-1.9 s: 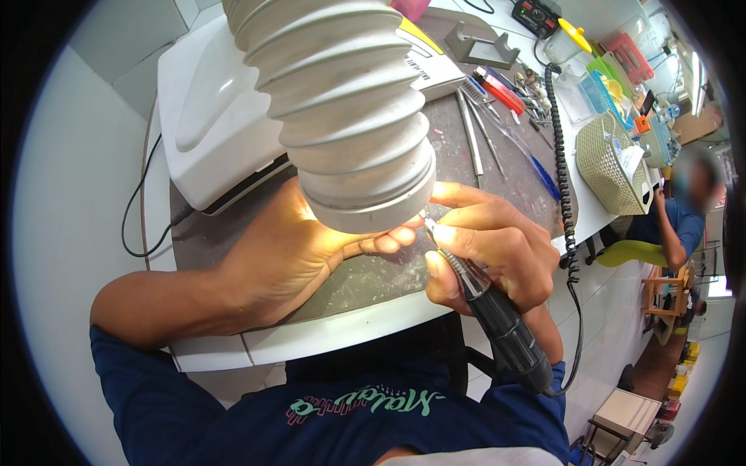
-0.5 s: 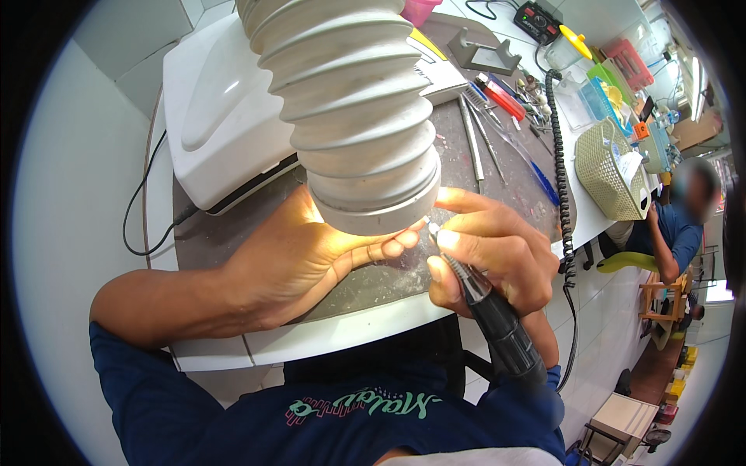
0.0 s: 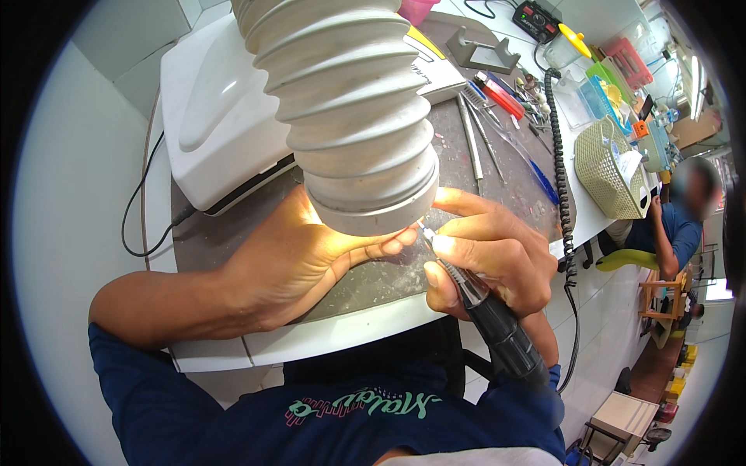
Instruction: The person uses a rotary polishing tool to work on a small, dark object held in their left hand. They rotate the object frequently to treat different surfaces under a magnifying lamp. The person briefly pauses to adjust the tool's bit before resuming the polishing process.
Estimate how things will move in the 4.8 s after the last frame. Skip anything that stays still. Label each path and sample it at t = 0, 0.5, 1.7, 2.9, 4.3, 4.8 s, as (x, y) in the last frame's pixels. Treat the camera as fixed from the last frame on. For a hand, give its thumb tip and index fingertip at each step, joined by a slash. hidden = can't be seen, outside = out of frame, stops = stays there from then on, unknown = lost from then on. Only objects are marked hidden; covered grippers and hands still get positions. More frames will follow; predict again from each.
left hand: (397, 221)/(409, 193) (394, 220)/(404, 191) (398, 222)/(412, 202) (404, 236)/(411, 204) (407, 237)/(408, 230) (407, 234)/(402, 240)
right hand: (427, 254)/(447, 242) (429, 249)/(453, 238) (426, 253)/(450, 238) (434, 256)/(468, 238) (422, 257)/(444, 249) (426, 258)/(451, 240)

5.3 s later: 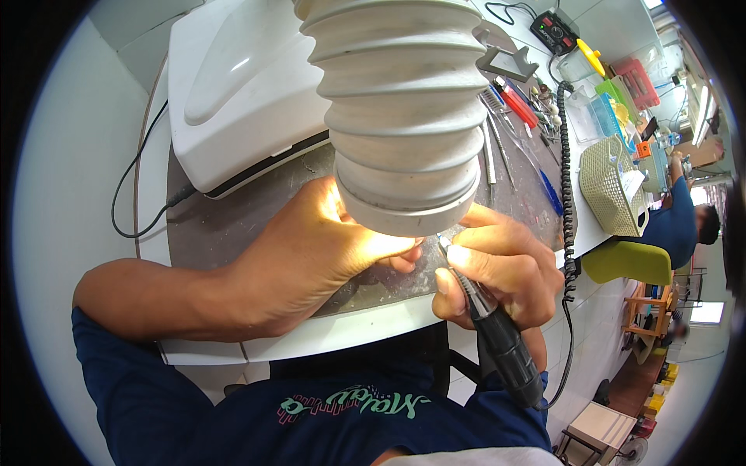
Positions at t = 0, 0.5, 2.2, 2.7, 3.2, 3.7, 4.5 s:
left hand: (419, 242)/(424, 217) (424, 241)/(430, 216) (426, 224)/(432, 218) (424, 226)/(429, 220) (423, 208)/(430, 219) (432, 223)/(440, 215) (425, 224)/(435, 205)

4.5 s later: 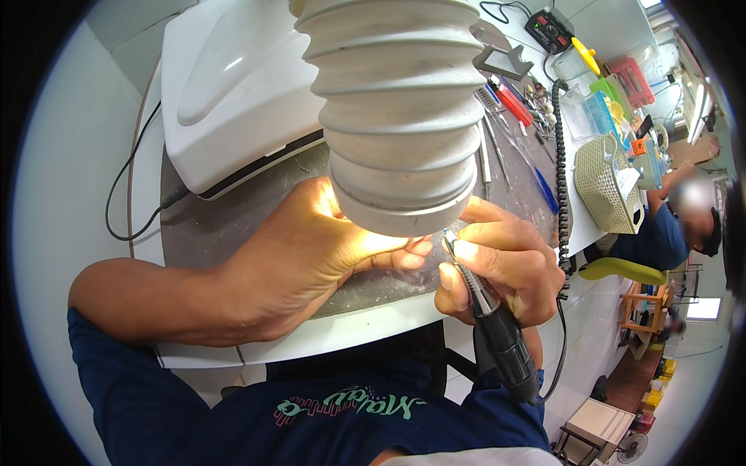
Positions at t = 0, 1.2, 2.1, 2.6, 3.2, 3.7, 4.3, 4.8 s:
black rotary polishing handpiece: (495, 326) (491, 324) (497, 325) (495, 338) (493, 334) (525, 332) (476, 345) (470, 349)
left hand: (421, 223)/(430, 204) (422, 234)/(430, 209) (436, 224)/(431, 233) (425, 216)/(433, 204) (420, 236)/(422, 200) (418, 213)/(425, 194) (421, 238)/(432, 217) (417, 244)/(429, 219)
right hand: (431, 264)/(469, 246) (427, 259)/(459, 243) (432, 266)/(468, 247) (429, 279)/(461, 271) (425, 275)/(454, 271) (476, 273)/(509, 259) (421, 287)/(470, 278) (418, 289)/(459, 280)

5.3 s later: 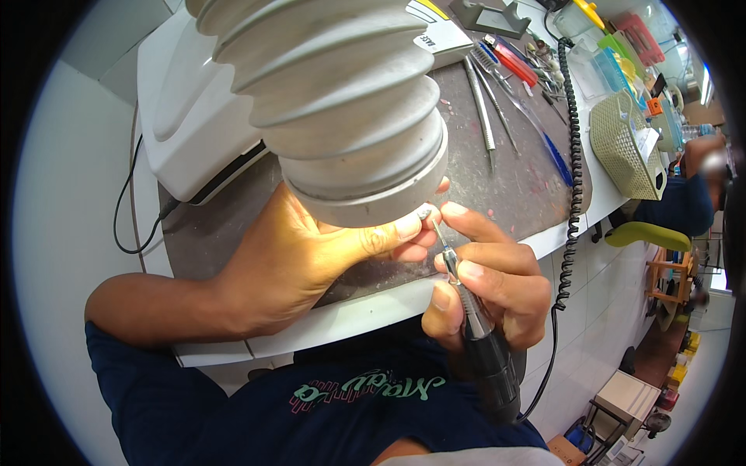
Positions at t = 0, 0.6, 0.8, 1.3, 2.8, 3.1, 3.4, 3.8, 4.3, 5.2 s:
right hand: (426, 279)/(468, 268) (417, 276)/(459, 265) (416, 275)/(458, 264) (414, 272)/(453, 263) (417, 274)/(453, 268) stops

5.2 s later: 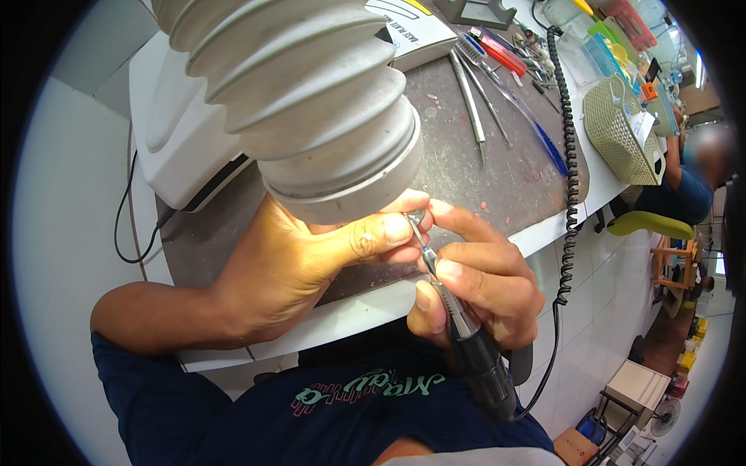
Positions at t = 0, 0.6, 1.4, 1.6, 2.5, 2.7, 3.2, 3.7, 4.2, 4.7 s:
black rotary polishing handpiece: (470, 340) (473, 336) (491, 336) (481, 336) (476, 331) (477, 332) (471, 334) stops
right hand: (405, 278)/(444, 264) (410, 270)/(448, 259) (426, 277)/(467, 263) (417, 271)/(458, 261) stops

